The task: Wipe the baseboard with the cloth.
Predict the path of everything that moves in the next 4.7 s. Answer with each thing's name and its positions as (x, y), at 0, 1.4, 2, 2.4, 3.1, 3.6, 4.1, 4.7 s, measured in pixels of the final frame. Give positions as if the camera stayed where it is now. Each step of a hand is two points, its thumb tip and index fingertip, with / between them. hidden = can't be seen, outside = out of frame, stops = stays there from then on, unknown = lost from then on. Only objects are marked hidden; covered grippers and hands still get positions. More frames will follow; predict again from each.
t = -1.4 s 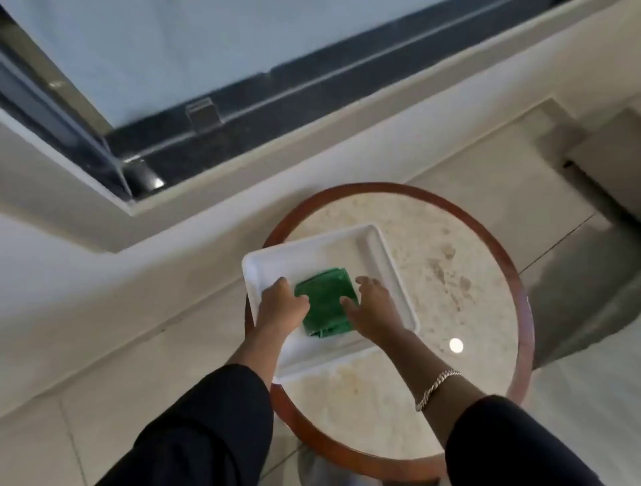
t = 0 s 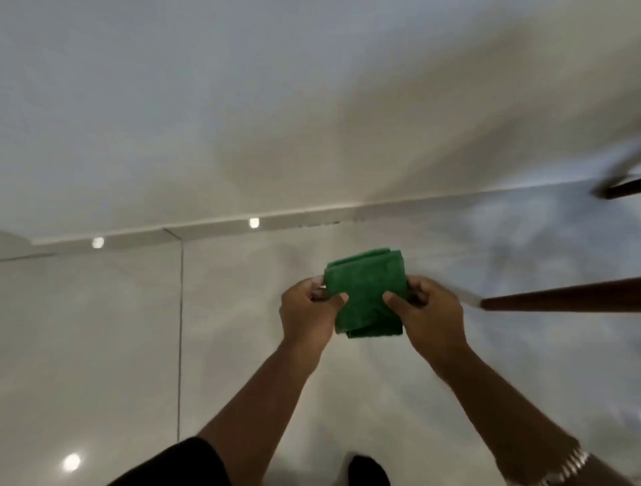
green cloth: (367, 293) (340, 235) (338, 236) (330, 238) (332, 236) (319, 237) stops
left hand: (346, 298)/(338, 281) (284, 263)/(267, 236) (272, 268)/(249, 241) (273, 267)/(250, 240) (268, 270)/(245, 242) (263, 272)/(240, 244) stops
right hand: (386, 294)/(392, 282) (331, 233)/(351, 221) (329, 232)/(351, 223) (307, 226)/(338, 223) (319, 224)/(341, 223) (306, 225)/(322, 225) (310, 224)/(320, 221) (311, 225)/(318, 221)

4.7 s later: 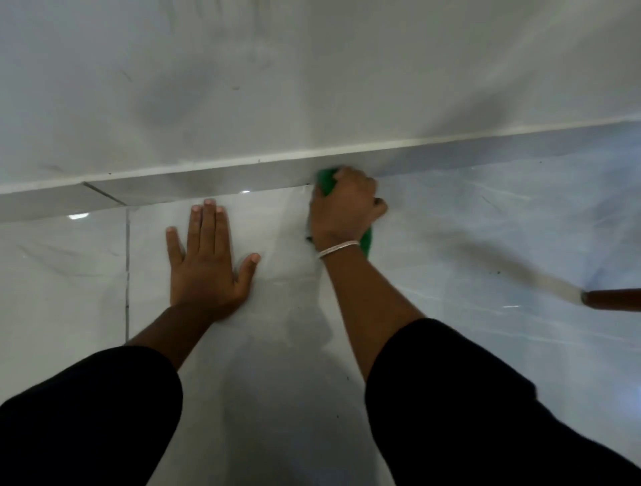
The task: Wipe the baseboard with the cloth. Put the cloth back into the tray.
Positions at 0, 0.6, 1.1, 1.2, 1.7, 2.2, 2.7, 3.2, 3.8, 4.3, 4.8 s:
green cloth: (339, 208) (307, 212) (366, 204) (317, 210) (420, 190) (341, 205) (409, 195) (287, 208) hidden hidden hidden
left hand: (252, 255)/(217, 211) (253, 253)/(217, 208) (252, 255)/(217, 210) (253, 253)/(217, 208) (252, 252)/(217, 210) (256, 252)/(218, 205) (256, 252)/(222, 207) (225, 224)/(222, 208) unknown
right hand: (326, 182)/(337, 177) (291, 186)/(302, 186) (360, 180)/(375, 178) (308, 186)/(322, 181) (415, 189)/(433, 173) (310, 204)/(341, 186) (390, 200)/(401, 178) (277, 221)/(278, 197) unknown

